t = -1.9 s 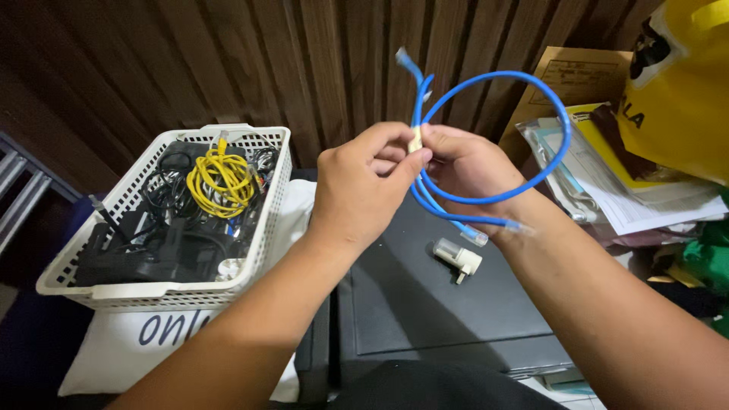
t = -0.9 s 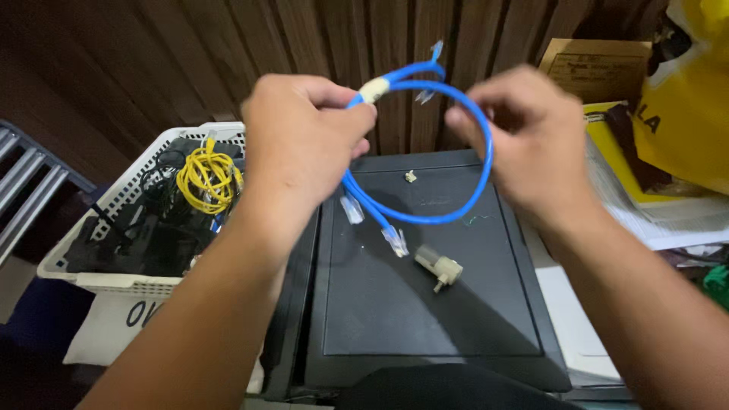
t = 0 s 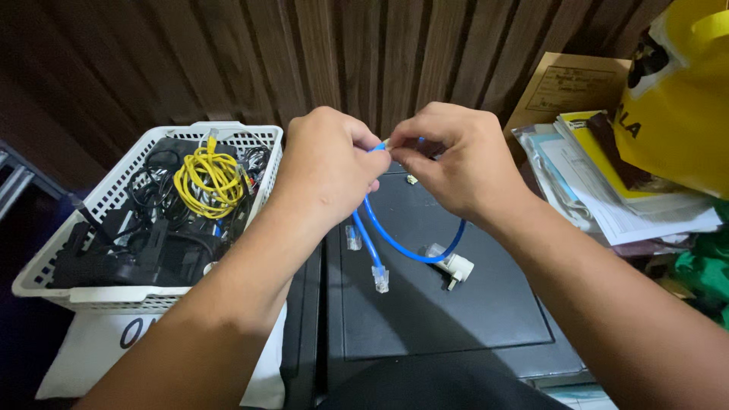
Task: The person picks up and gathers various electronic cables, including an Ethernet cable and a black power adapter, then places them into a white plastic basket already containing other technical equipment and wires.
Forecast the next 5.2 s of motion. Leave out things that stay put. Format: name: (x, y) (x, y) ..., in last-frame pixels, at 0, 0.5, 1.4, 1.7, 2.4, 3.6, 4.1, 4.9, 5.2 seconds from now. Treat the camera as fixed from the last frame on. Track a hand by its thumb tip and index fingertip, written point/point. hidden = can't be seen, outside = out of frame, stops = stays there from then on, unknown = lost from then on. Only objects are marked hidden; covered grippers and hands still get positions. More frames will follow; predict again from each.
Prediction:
taped blue Ethernet cable bundle: (396, 191) (406, 189) (474, 130) (441, 146) (384, 146) (391, 180) (419, 130) (380, 164) (380, 174)
white plug-in night light with clear cover: (452, 264) (452, 264) (452, 264) (452, 264) (452, 264) (444, 264) (476, 128) (448, 268) (448, 268)
left hand: (382, 154)/(382, 154) (401, 148)/(396, 147) (500, 142)/(482, 137) (461, 166)/(444, 147) (403, 162)/(393, 149) (370, 157)/(391, 155) (438, 134)/(422, 126) (390, 162)/(383, 166) (381, 155)/(393, 173)
right hand: (400, 159)/(395, 144) (419, 155)/(416, 136) (488, 121)/(478, 129) (455, 144)/(459, 118) (403, 147)/(404, 134) (453, 285)/(443, 248) (497, 81)/(466, 97) (413, 145)/(410, 139) (423, 103)/(417, 118)

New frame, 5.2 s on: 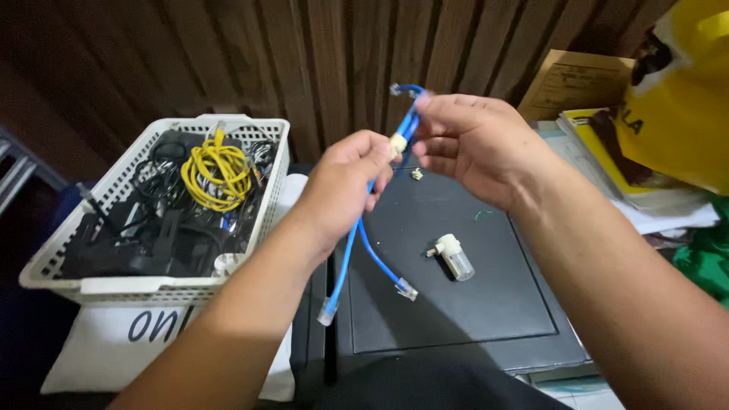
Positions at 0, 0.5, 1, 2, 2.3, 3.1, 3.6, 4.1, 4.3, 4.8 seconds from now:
taped blue Ethernet cable bundle: (385, 165) (391, 186) (426, 188) (378, 181) (361, 182) (380, 180) (412, 163) (434, 175) (430, 179) (424, 171)
left hand: (386, 147)/(398, 165) (391, 181)/(397, 184) (434, 195)/(419, 189) (377, 197)/(373, 201) (376, 185)/(376, 169) (389, 189)/(378, 186) (357, 112)/(378, 138) (415, 196)/(399, 192) (398, 189)/(394, 198) (346, 170)/(295, 161)
right hand: (429, 94)/(423, 110) (442, 139)/(452, 102) (446, 201)/(431, 196) (410, 198)/(413, 193) (382, 187)/(388, 172) (420, 174)/(441, 141) (464, 107)/(447, 132) (480, 109)/(462, 137) (476, 123)/(461, 151) (480, 138)/(462, 161)

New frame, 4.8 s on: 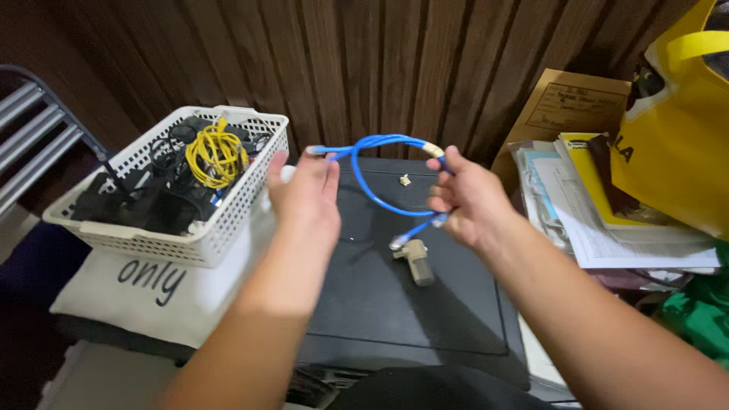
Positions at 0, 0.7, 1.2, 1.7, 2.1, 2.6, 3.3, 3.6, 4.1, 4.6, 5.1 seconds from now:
taped blue Ethernet cable bundle: (396, 171) (312, 159) (249, 183) (270, 176) (291, 155) (300, 162) (210, 101) (173, 73) (165, 62) (89, 86) (80, 185)
left hand: (322, 160)/(283, 148) (285, 132)/(283, 140) (229, 146)/(239, 171) (241, 139)/(243, 165) (248, 117)/(246, 142) (247, 125)/(254, 149) (148, 96)/(174, 89) (119, 66)/(125, 43) (129, 53)/(140, 41) (56, 115)/(62, 93) (31, 178)/(36, 166)
right hand: (453, 146)/(433, 166) (350, 156)/(355, 164) (267, 176)/(273, 175) (290, 174)/(288, 166) (347, 143)/(333, 146) (350, 142)/(328, 136) (267, 72)/(246, 78) (224, 67)/(223, 79) (200, 67)/(198, 61) (130, 96)/(128, 82) (137, 187)/(114, 176)

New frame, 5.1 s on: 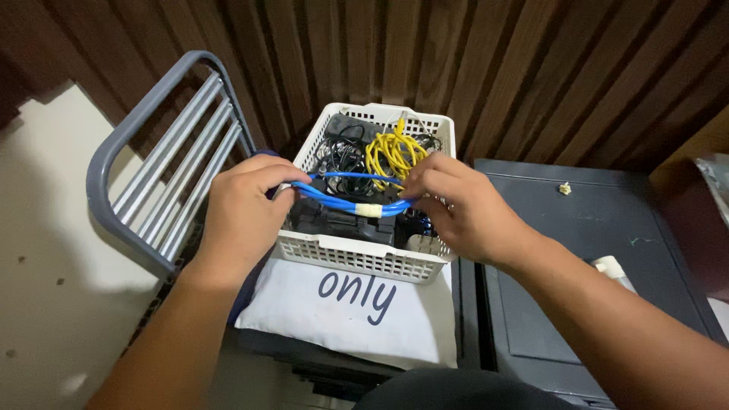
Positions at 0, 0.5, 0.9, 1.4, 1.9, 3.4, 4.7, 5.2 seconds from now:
taped blue Ethernet cable bundle: (355, 200) (363, 210) (370, 210) (375, 207) (381, 197) (370, 211) (680, 209) (680, 209)
white plastic basket of cables: (367, 191) (367, 191) (367, 191) (367, 191) (367, 191) (367, 191) (409, 181) (402, 220)
left hand: (293, 190)/(304, 178) (316, 209)/(314, 195) (311, 197)/(328, 177) (300, 211)/(304, 195) (291, 192)/(297, 185) (296, 215)/(295, 222) (350, 169)/(271, 178) (299, 217)/(318, 221)
right hand: (417, 205)/(409, 194) (417, 238)/(415, 225) (427, 244)/(424, 233) (427, 247)/(436, 236) (426, 248)/(434, 236) (422, 254)/(413, 239) (457, 183)/(456, 186) (449, 249)/(441, 248)

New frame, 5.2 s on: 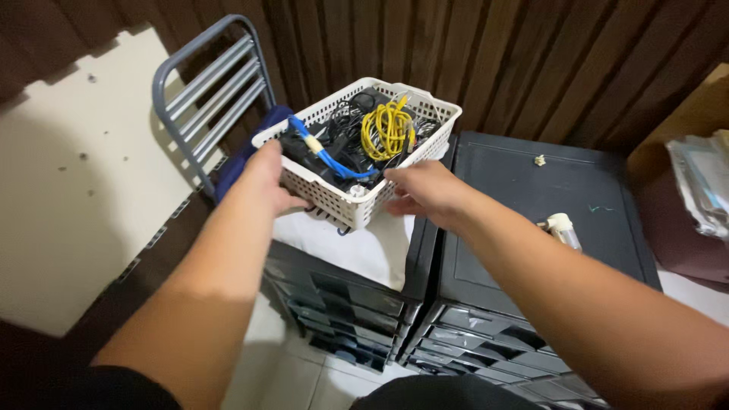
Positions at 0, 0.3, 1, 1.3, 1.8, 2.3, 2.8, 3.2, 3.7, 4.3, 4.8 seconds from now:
white plug-in night light with clear cover: (562, 230) (545, 216) (643, 163) (685, 206) (684, 209) (673, 210) hidden hidden hidden hidden hidden
white plastic basket of cables: (359, 148) (345, 140) (477, 174) (521, 202) (543, 200) stops
coiled yellow Ethernet cable: (387, 130) (387, 130) (387, 130) (387, 130) (387, 130) (387, 130) (576, 220) (565, 221) (584, 204) (567, 216) (567, 216)
left hand: (278, 138)/(298, 151) (267, 139)/(274, 137) (367, 123)/(388, 137) (448, 132)/(456, 144) (480, 119)/(456, 112) (500, 201)/(512, 149) (569, 205)/(589, 193) (552, 220)/(570, 199) (589, 215)/(591, 189) (579, 210)/(581, 195) (610, 189)/(580, 157)
right hand: (393, 175)/(391, 178) (518, 227)/(537, 200) (659, 158)/(634, 152) (698, 208)/(674, 192) (686, 209)/(674, 195) (654, 217)/(665, 199) (631, 230)/(637, 221) (592, 219)/(597, 205) (604, 198)/(606, 175) (608, 198)/(609, 172) (606, 183)/(610, 164)

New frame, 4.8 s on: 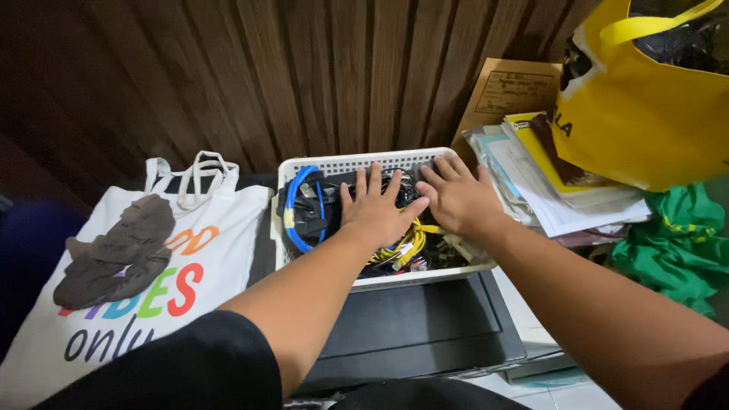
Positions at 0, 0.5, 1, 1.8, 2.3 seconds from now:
left hand: (424, 202)/(397, 170) (403, 192)/(383, 159) (334, 232)/(320, 188) (341, 193)/(340, 152) (267, 225)/(315, 197)
right hand: (425, 190)/(427, 167) (431, 176)/(431, 159) (383, 209)/(383, 176) (446, 152)/(421, 141) (538, 198)/(464, 182)

